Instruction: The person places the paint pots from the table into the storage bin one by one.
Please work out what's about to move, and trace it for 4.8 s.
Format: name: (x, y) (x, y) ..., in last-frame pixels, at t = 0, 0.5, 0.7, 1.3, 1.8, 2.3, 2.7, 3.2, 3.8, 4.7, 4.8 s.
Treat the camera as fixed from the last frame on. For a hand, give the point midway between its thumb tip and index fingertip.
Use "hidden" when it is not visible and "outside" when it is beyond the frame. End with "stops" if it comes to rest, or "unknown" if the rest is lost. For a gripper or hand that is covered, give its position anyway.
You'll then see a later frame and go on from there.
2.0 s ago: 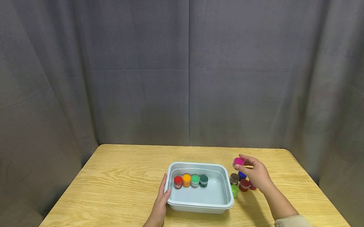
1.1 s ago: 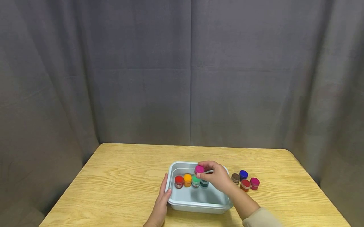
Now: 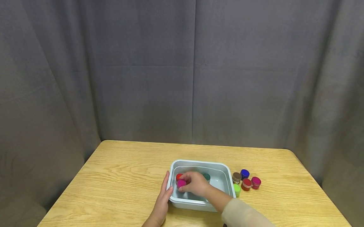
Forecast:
lime green paint pot: (237, 190) (237, 190) (237, 190) (237, 190) (237, 190) (237, 190) (237, 190) (237, 190) (237, 190) (241, 180) (240, 178)
right hand: (180, 181) (180, 183) (179, 182) (184, 177) (206, 169) (225, 169) (234, 178) (235, 183) (233, 184) (238, 175) (237, 174)

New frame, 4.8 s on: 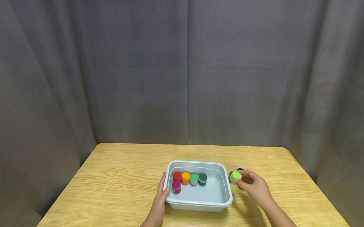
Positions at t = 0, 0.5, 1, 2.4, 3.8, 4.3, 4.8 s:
lime green paint pot: (235, 177) (221, 173) (204, 175) (185, 184) stops
right hand: (233, 173) (220, 168) (204, 170) (186, 181) (198, 169) (216, 163) (235, 164)

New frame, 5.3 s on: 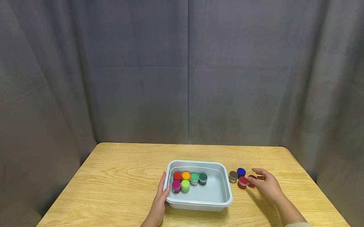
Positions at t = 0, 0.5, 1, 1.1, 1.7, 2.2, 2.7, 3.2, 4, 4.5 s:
deep pink paint pot: (252, 181) (252, 180) (253, 180) (254, 179) (247, 169) (232, 168) (212, 172) (199, 179) (195, 185) (194, 186)
right hand: (247, 170) (247, 174) (248, 173) (249, 172) (242, 164) (228, 164) (209, 168) (197, 175) (194, 182) (193, 183)

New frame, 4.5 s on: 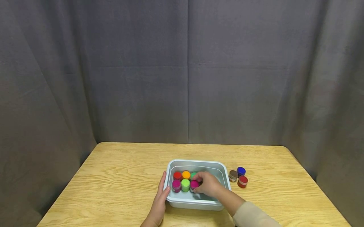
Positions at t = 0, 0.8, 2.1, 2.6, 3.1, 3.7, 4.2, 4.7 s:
dark red paint pot: (242, 182) (242, 182) (242, 182) (243, 181) (243, 179) (234, 169) (217, 170) (206, 176)
right hand: (193, 182) (205, 171) (239, 173) (239, 176) (238, 173) (231, 165) (215, 166) (204, 172)

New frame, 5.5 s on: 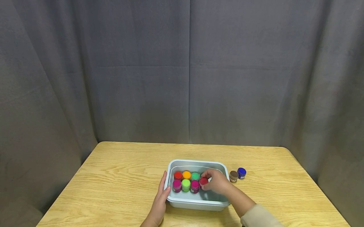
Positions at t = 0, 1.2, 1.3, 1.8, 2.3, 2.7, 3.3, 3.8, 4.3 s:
right hand: (202, 180) (205, 174) (206, 172) (221, 164) (234, 164) (239, 166) (239, 168) (238, 168) (240, 164)

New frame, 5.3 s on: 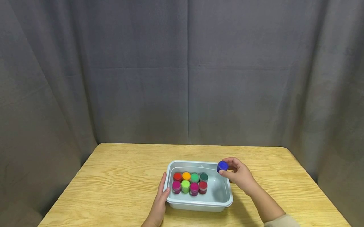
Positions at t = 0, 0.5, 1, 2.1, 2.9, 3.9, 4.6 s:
blue paint pot: (222, 167) (210, 171) (198, 178) (187, 190) (187, 192) stops
right hand: (219, 163) (206, 167) (196, 174) (186, 187) (185, 189) (192, 179) (213, 166)

